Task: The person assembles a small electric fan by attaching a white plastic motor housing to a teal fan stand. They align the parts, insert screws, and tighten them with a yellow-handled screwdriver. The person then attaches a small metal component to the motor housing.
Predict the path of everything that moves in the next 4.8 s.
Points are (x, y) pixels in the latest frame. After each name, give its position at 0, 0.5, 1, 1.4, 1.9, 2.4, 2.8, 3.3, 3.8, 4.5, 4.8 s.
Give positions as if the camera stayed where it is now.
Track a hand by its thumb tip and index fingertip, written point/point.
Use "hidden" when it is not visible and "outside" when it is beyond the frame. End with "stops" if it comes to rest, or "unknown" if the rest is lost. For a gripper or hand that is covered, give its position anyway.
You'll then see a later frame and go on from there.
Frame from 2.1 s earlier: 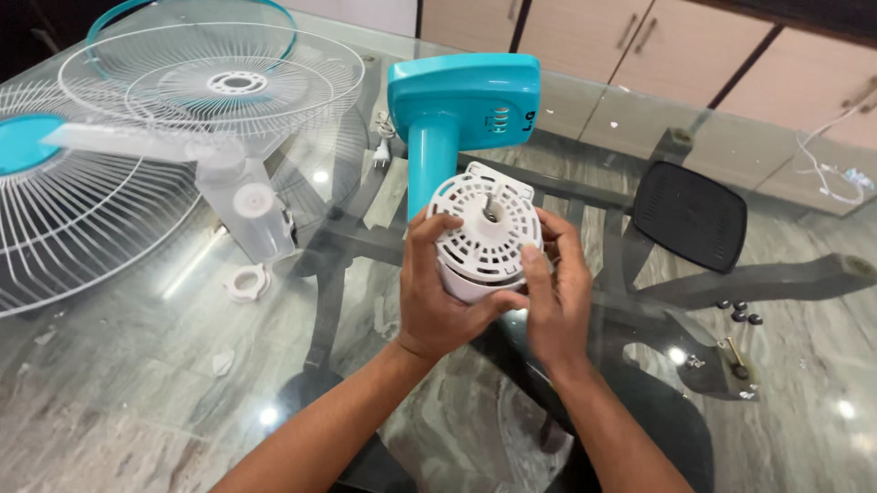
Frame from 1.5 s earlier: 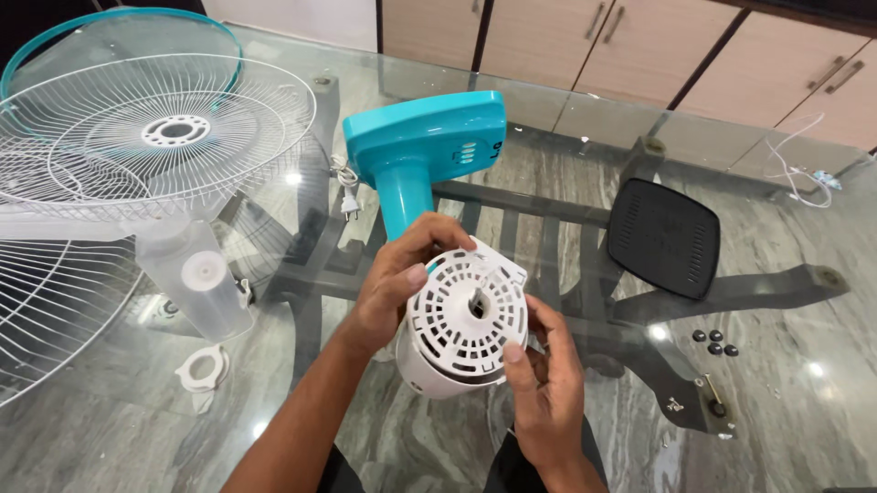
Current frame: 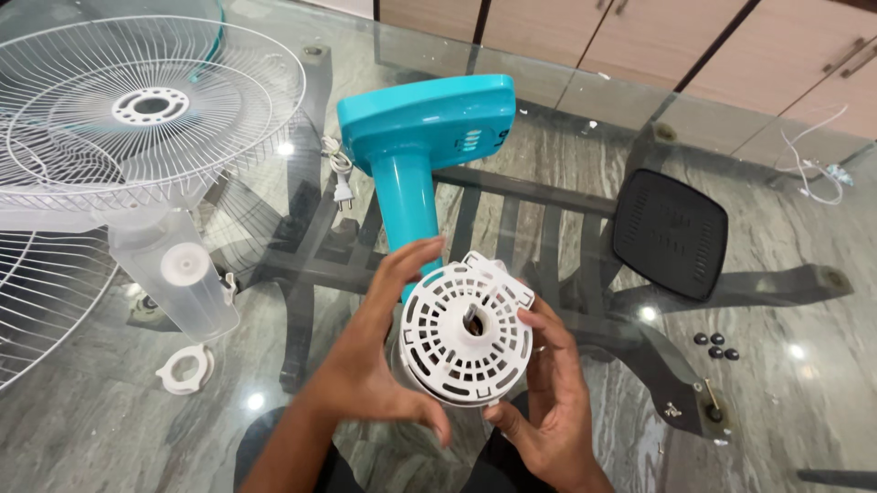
white plastic motor housing with slotted cover: (466, 333) (444, 341) (423, 335) (398, 329) (403, 338) (397, 345) (404, 346) (400, 350) (395, 357) stops
teal fan stand: (415, 147) (436, 165) (441, 174) (441, 182) (434, 186) (425, 181) (427, 185) (428, 184) (428, 186) (434, 187) (430, 194)
left hand: (454, 451)/(439, 245) (439, 427)/(399, 285) (435, 405)/(393, 280) (378, 433)/(374, 254) (395, 431)/(376, 284) (374, 436)/(367, 284) (368, 459)/(386, 266) (380, 445)/(378, 272) (353, 416)/(372, 301) (396, 474)/(349, 309) (357, 433)/(344, 345)
right hand: (483, 404)/(523, 310) (502, 407)/(504, 347) (484, 378)/(526, 314) (451, 400)/(494, 317) (451, 398)/(473, 297) (447, 395)/(461, 327) (459, 387)/(475, 323) (451, 396)/(463, 331) (444, 410)/(453, 361) (447, 407)/(453, 356) (449, 411)/(451, 371)

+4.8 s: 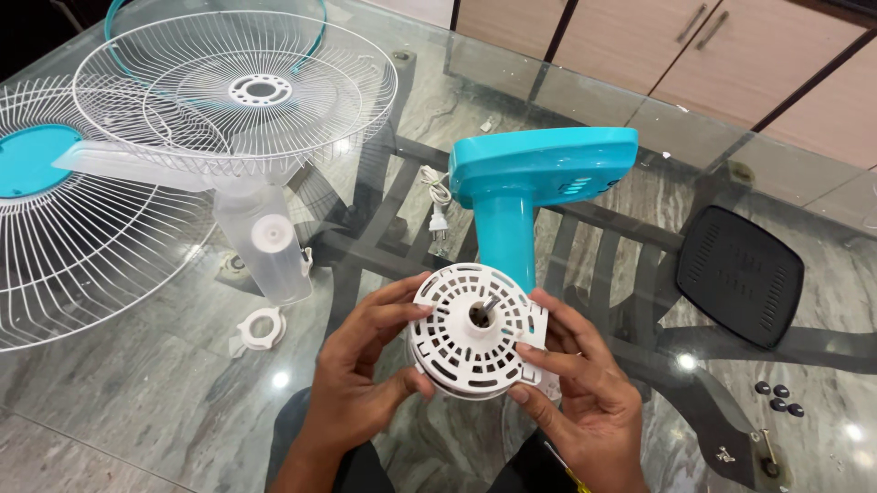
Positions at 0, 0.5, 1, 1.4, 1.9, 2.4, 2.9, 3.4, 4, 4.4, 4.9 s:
teal fan stand: (522, 188) (523, 190) (529, 186) (528, 186) (527, 183) (530, 185) (535, 181) (537, 189) stops
left hand: (437, 387)/(429, 311) (443, 372)/(436, 328) (442, 411)/(429, 341) (457, 393)/(428, 336) (463, 401)/(442, 260) (440, 360)/(427, 256) (519, 387)/(477, 313) (498, 379)/(472, 304) (501, 384)/(461, 302) (502, 383)/(450, 297) (504, 381)/(450, 300)
right hand: (511, 387)/(519, 351) (511, 390)/(518, 356) (503, 392)/(515, 361) (524, 378)/(522, 355) (532, 375)/(530, 348) (514, 381)/(521, 343) (516, 391)/(522, 341) (508, 388)/(529, 333) (493, 398)/(524, 334) (497, 388)/(537, 324) (530, 365)/(528, 335)

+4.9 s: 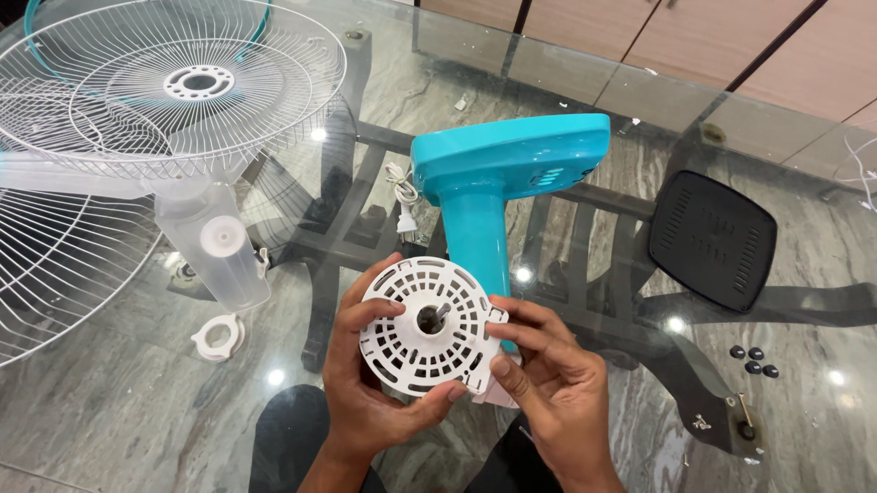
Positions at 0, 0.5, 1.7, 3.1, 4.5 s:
white plastic motor housing with slotted cover: (429, 327) (424, 327) (406, 318) stops
teal fan stand: (492, 178) (499, 199) (517, 224) stops
left hand: (463, 384)/(400, 303) (431, 365)/(370, 279) (456, 353)/(435, 283) (449, 353)/(406, 276) (451, 353)/(419, 238)
right hand: (493, 362)/(492, 329) (491, 363)/(512, 308) (451, 371)/(466, 352) (451, 366)/(467, 341) (506, 432)/(521, 404)

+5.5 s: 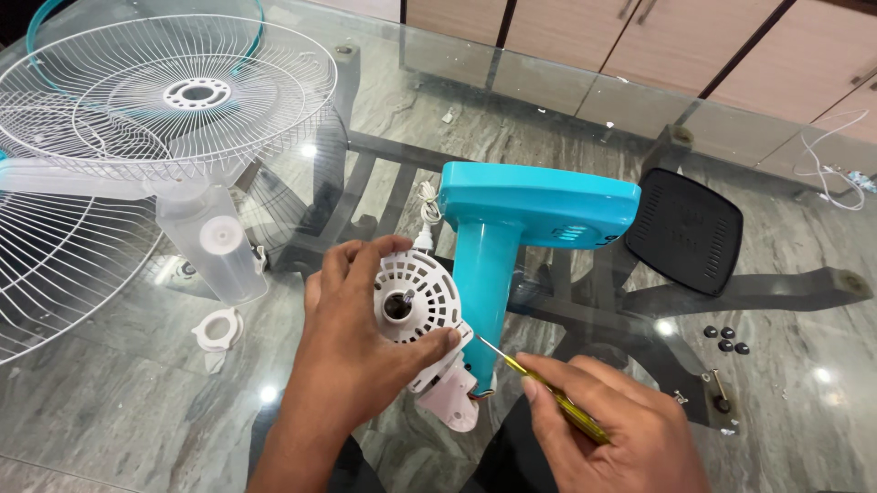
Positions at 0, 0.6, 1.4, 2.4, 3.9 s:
yellow-handled screwdriver: (556, 396) (548, 383) (548, 347) (551, 356) (543, 346)
right hand: (529, 391)/(521, 356) (524, 383)/(517, 351) (513, 344)/(508, 323) (526, 349)/(519, 332) (506, 342)/(500, 323)

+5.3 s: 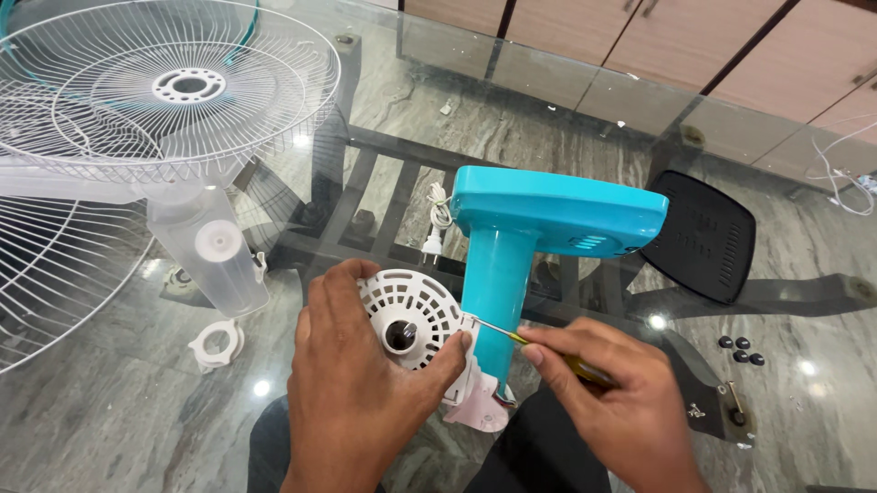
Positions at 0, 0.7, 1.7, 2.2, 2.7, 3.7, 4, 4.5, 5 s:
white plastic motor housing with slotted cover: (412, 327) (414, 336) (415, 341) (411, 339) (409, 338) (407, 340) (407, 343) (406, 349) (406, 341)
teal fan stand: (528, 238) (530, 231) (521, 230) (517, 230) (519, 234) (510, 231) stops
yellow-handled screwdriver: (556, 357) (588, 327) (543, 263) (534, 349) (561, 376) (554, 340) (573, 335) (571, 335) (535, 338)
left hand: (459, 341)/(365, 261) (466, 339)/(354, 292) (470, 352)/(363, 291) (462, 345)/(356, 297) (462, 341)/(352, 297) (457, 344)/(347, 291) (460, 348)/(355, 299) stops
right hand: (534, 359)/(525, 331) (554, 328)/(556, 314) (515, 261)/(517, 257) (483, 343)/(498, 318) (512, 360)/(535, 343) (515, 332)/(528, 320) (550, 325)/(558, 312) (536, 327)/(548, 312) (489, 338)/(504, 322)

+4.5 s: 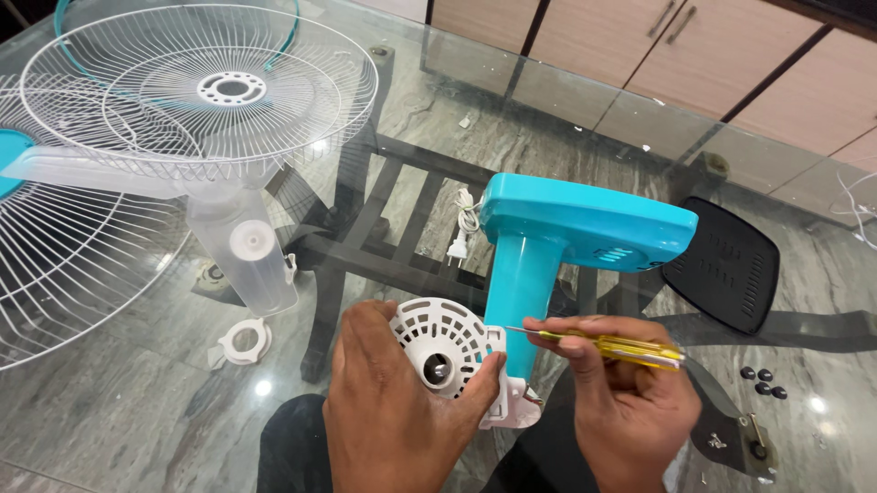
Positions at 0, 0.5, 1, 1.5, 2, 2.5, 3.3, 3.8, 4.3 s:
white plastic motor housing with slotted cover: (443, 352) (442, 344) (441, 342) (447, 351) (447, 355) (450, 362) (457, 369) (457, 376) (454, 375)
teal fan stand: (555, 245) (550, 243) (552, 244) (565, 247) (567, 247) (564, 244) (571, 245) stops
yellow-handled screwdriver: (606, 346) (571, 348) (545, 336) (587, 298) (583, 303) (584, 321) (569, 304) (582, 318) (602, 326)
left hand: (494, 359)/(391, 303) (494, 357)/(393, 305) (489, 354)/(395, 301) (498, 356)/(396, 308) (499, 362)/(397, 304) (501, 366)/(399, 308) (509, 383)/(415, 311) (504, 397)/(438, 300) (504, 397)/(434, 304)
right hand: (571, 338)/(583, 323) (525, 345)/(541, 330) (507, 335)/(521, 322) (556, 292)/(554, 294) (562, 295)/(559, 299) (544, 322)/(550, 312) (563, 286)/(551, 302) (579, 301)/(557, 309) (590, 312)/(573, 321)

